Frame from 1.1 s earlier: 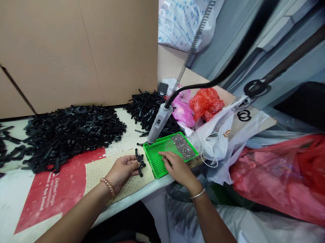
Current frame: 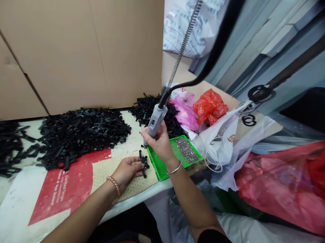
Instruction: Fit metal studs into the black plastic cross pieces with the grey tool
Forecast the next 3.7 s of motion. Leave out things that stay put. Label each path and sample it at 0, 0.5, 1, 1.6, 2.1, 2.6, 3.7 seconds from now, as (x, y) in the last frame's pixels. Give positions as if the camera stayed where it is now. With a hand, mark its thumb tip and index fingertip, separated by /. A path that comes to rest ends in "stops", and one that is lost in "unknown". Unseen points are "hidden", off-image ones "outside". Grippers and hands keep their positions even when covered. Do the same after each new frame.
grey electric screwdriver: (155, 123) (173, 134) (170, 133) (169, 132) (180, 131) (168, 135) (167, 137)
right hand: (144, 133)/(153, 116) (164, 132)/(164, 131) (160, 133)/(159, 132) (157, 134)/(158, 133) (169, 130)/(168, 126) (156, 136)/(155, 133) (154, 137)/(155, 135)

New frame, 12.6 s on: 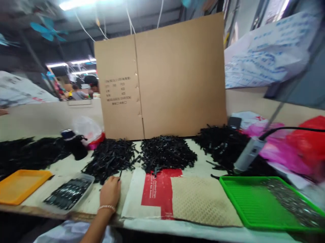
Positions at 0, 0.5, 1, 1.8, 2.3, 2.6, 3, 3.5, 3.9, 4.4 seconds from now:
black plastic cross assembly: (120, 175) (121, 171) (154, 160) (187, 168) (182, 176) (171, 171) (168, 187) (174, 182) (171, 182) (157, 188)
small black plastic cross piece: hidden hidden hidden (188, 161) (185, 166) (193, 160) (193, 163) stops
left hand: (120, 181)/(121, 180) (122, 176)/(123, 172) (156, 167)/(158, 159) (189, 171)/(189, 168) (186, 168)/(189, 173) (172, 165)/(174, 174) (169, 179)/(171, 189) (173, 175)/(178, 178) (171, 174)/(176, 178) (159, 182)/(163, 191)

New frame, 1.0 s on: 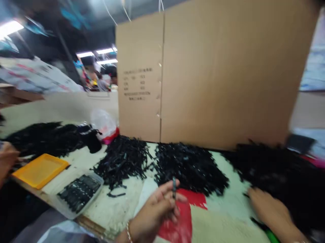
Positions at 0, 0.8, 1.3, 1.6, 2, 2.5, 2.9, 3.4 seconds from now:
black plastic cross assembly: (174, 190) (224, 219) (216, 230) (198, 214) (191, 238) (203, 238) (198, 237) (177, 242)
small black plastic cross piece: hidden (228, 208) (220, 213) (229, 198) (224, 197) (230, 206) stops
left hand: (178, 207)/(179, 188) (231, 230)/(226, 217) (225, 221)/(226, 225) (200, 207)/(200, 216) (193, 227)/(194, 239) (203, 228)/(209, 231) (202, 227)/(206, 232) (181, 235)/outside
right hand: (232, 180)/(230, 180) (238, 226)/(234, 221) (229, 236)/(223, 230) (228, 203)/(223, 198) (227, 199)/(223, 198) (209, 242)/(205, 220) (206, 232)/(201, 223) (176, 186)/(170, 179)

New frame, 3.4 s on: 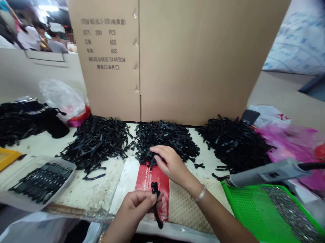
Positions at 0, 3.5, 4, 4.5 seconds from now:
black plastic cross assembly: (156, 203) hidden hidden (108, 194)
right hand: (156, 157)/(150, 152) (125, 126)/(131, 122) (114, 136)/(123, 132) (103, 149)/(103, 139)

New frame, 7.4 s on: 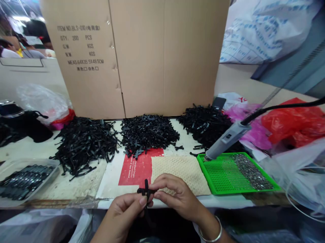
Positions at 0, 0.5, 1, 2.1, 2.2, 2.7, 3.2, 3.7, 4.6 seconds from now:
black plastic cross assembly: (146, 197) (138, 197) (127, 192) (139, 192) (140, 192) (140, 194) (141, 192) stops
left hand: (147, 198)/(151, 203) (142, 205)/(144, 213) (125, 193)/(131, 189) (143, 192)/(147, 200) (143, 192)/(148, 201) (144, 193)/(148, 202) (145, 190)/(148, 200) (145, 190)/(148, 201) (143, 189)/(146, 193)
right hand: (157, 194)/(149, 189) (147, 193)/(143, 171) (142, 192)/(129, 186) (143, 177)/(143, 172) (142, 179)/(142, 174) (144, 178)/(143, 174) (143, 182)/(143, 174) (141, 184)/(142, 173) (140, 184)/(141, 172)

